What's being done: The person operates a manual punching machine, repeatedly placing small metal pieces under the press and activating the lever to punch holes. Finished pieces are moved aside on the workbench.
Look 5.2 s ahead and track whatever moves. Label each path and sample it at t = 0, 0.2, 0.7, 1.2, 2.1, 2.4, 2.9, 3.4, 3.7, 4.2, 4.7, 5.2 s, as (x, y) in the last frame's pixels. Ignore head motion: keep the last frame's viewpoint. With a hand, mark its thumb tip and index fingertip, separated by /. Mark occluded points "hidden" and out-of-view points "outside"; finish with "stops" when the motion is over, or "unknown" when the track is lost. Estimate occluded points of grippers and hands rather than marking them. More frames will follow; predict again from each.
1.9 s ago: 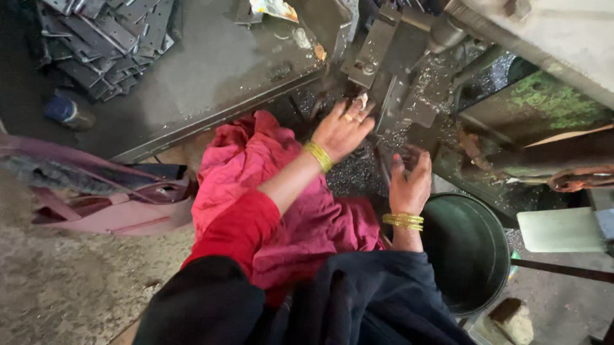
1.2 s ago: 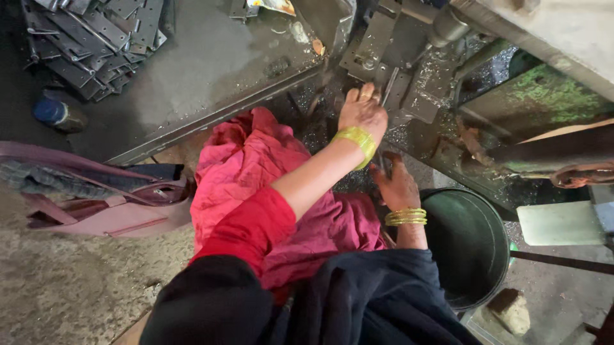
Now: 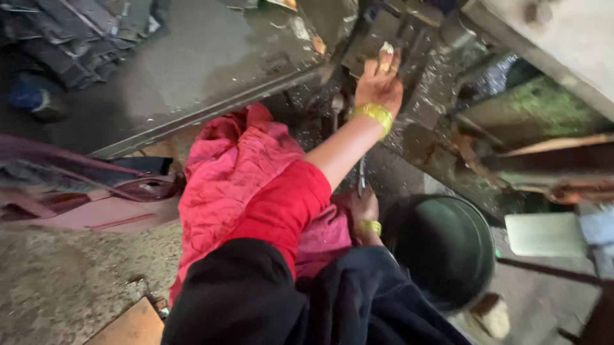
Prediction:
metal press lever: (362, 174) (373, 173) (373, 173) (399, 162) (377, 160) (374, 163) (367, 171) (365, 173) (371, 170) (360, 172) (360, 171) (367, 173)
steel hinge: hidden hidden hidden outside (391, 89) (386, 84) (391, 76) (396, 63) (399, 64) (398, 63) (399, 52) (403, 39)
left hand: (389, 85)/(390, 68) (385, 78)/(386, 52) (334, 86)/(338, 68) outside (378, 104)/(374, 80) (374, 119)/(371, 110) (374, 108)/(375, 105) (378, 99)/(378, 99) (381, 97)/(380, 98) (381, 95)/(377, 100) (390, 88)/(386, 87) (391, 78)/(390, 68)
right hand: (352, 189)/(361, 192) (364, 191)/(374, 192) (375, 190)/(385, 185) (443, 156)/(488, 146) (374, 169)/(388, 161) (370, 172)/(384, 161) (357, 185)/(365, 187) (366, 185)/(370, 179) (358, 180)/(365, 185) (361, 181)/(368, 186) (357, 186)/(364, 188) (360, 191)/(371, 191)

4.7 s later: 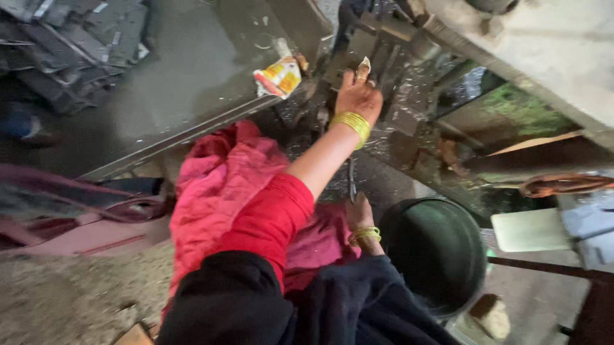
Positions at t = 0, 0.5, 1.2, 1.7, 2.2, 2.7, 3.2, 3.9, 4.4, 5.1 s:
metal press lever: (351, 180) (357, 182) (372, 176) (367, 178) (355, 181) (362, 178) (365, 180) (391, 184) (391, 184) (363, 163)
steel hinge: (378, 65) (381, 53) (392, 78) (376, 90) (374, 85) (380, 69) (382, 50) hidden hidden hidden
left hand: (372, 99)/(368, 98) (372, 90)/(371, 80) (395, 98)/(396, 91) (375, 119)/(369, 118) (355, 113)/(350, 110) (375, 101)/(370, 101) (376, 88)/(372, 78) (217, 26)/(208, 14) outside (215, 70)/(210, 56)
right hand: (349, 195)/(356, 197) (352, 200)/(363, 199) (370, 174)/(381, 166) (364, 180)/(371, 168) (352, 195)/(360, 197) (355, 192)/(364, 194) (356, 195)/(366, 196) (416, 177)/(426, 174) unknown

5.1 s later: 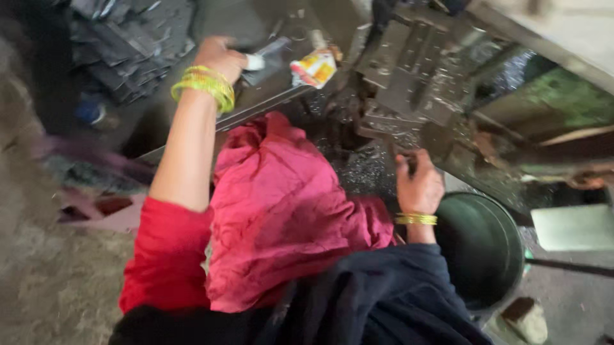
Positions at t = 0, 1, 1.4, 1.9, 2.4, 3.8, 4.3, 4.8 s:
metal press lever: (393, 155) (388, 167) (379, 181) (378, 177) (379, 175) (397, 163) (396, 166) (383, 175)
steel hinge: (267, 58) (399, 94) (408, 70) (404, 71) (407, 67) (402, 101) (400, 98) (404, 78)
left hand: (252, 63)/(248, 49) (390, 121)/(388, 111) (401, 102)/(397, 88) (388, 108)/(389, 93) (397, 104)/(395, 94) (393, 111)/(395, 103) (396, 119)/(392, 110) (394, 108)/(392, 99)
right hand: (402, 158)/(408, 157) (386, 173)/(400, 159) (371, 191)/(381, 191) (374, 191)/(378, 191) (373, 188)/(384, 189) (412, 159)/(425, 152) (401, 165)/(408, 158) (377, 185)/(385, 188)

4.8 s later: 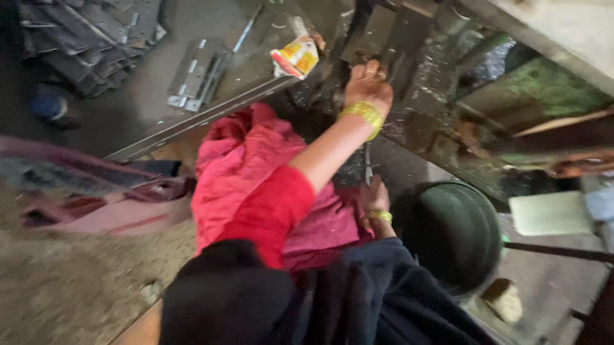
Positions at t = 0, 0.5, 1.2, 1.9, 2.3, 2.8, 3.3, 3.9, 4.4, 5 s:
metal press lever: (368, 165) (367, 162) (365, 169) (374, 164) (389, 155) (383, 150) (379, 165) (380, 167) (375, 159) (363, 171)
steel hinge: (389, 67) (390, 66) (402, 36) hidden hidden hidden hidden hidden hidden hidden
steel hinge: (192, 74) (192, 74) (192, 74) (192, 74) (202, 60) (194, 52) (187, 67) (177, 54) (387, 60) (392, 64)
left hand: (378, 98)/(376, 88) (373, 96)/(373, 92) (388, 78)/(386, 71) (366, 69)/(371, 53) (199, 67)/(194, 64) (181, 57)/(184, 61) (180, 80)/(174, 86) (158, 71)/(150, 59) (371, 97)/(376, 77) (375, 103)/(371, 103)
right hand: (363, 175)/(371, 178) (362, 176)/(369, 175) (366, 175)/(376, 183) (368, 183)/(377, 170) (404, 151)/(416, 147) (381, 162)/(402, 154) (375, 178)/(395, 165) (378, 178)/(392, 167) (370, 171)/(386, 155) (353, 183)/(364, 187)

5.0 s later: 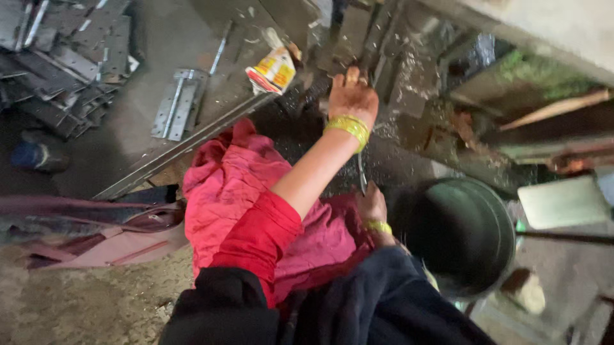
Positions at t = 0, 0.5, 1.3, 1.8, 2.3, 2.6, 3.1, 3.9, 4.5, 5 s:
metal press lever: (362, 172) (363, 169) (371, 164) (365, 170) (363, 168) (372, 159) (365, 171) (383, 158) (375, 156) (372, 158)
steel hinge: (374, 65) (376, 62) (380, 50) (382, 51) (381, 48) (383, 36) (386, 21) (393, 62) (374, 71) (378, 66)
left hand: (364, 105)/(360, 105) (367, 95)/(365, 91) (372, 87)/(369, 83) (360, 66)/(362, 64) (360, 69)/(355, 71) (381, 78)/(377, 78) (384, 61)/(378, 50) (397, 76)/(396, 67) (371, 101)/(367, 95) (368, 92)/(370, 87)
right hand: (353, 186)/(365, 188) (359, 183)/(367, 187) (366, 176)/(376, 179) (362, 178)/(372, 179) (359, 182)/(366, 182) (364, 177)/(374, 177) (365, 181)/(373, 180) (393, 148)/(416, 136) (375, 169)/(381, 160) (368, 177)/(375, 177)

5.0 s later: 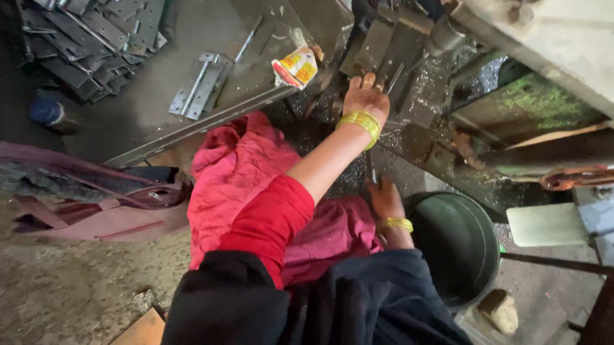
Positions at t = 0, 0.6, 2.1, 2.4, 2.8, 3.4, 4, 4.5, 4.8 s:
metal press lever: (371, 168) (364, 173) (370, 169) (390, 159) (396, 160) (384, 157) (376, 162) (374, 162) (364, 178)
steel hinge: (196, 86) (196, 86) (196, 86) (207, 74) (205, 80) (185, 71) (372, 82) (390, 79) (389, 76)
left hand: (378, 103)/(379, 98) (376, 108)/(374, 105) (377, 82)/(379, 72) (226, 80)/(225, 77) (211, 98)/(192, 85) (193, 92)/(192, 84) (351, 111)/(358, 94) (374, 115)/(373, 109) (376, 111)/(373, 110)
right hand: (365, 185)/(372, 186) (359, 185)/(365, 189) (354, 182)/(374, 174) (401, 162)/(426, 154) (413, 152)/(428, 148) (394, 157)/(402, 156) (385, 170)/(391, 166) (375, 177)/(385, 170) (357, 188)/(365, 191)

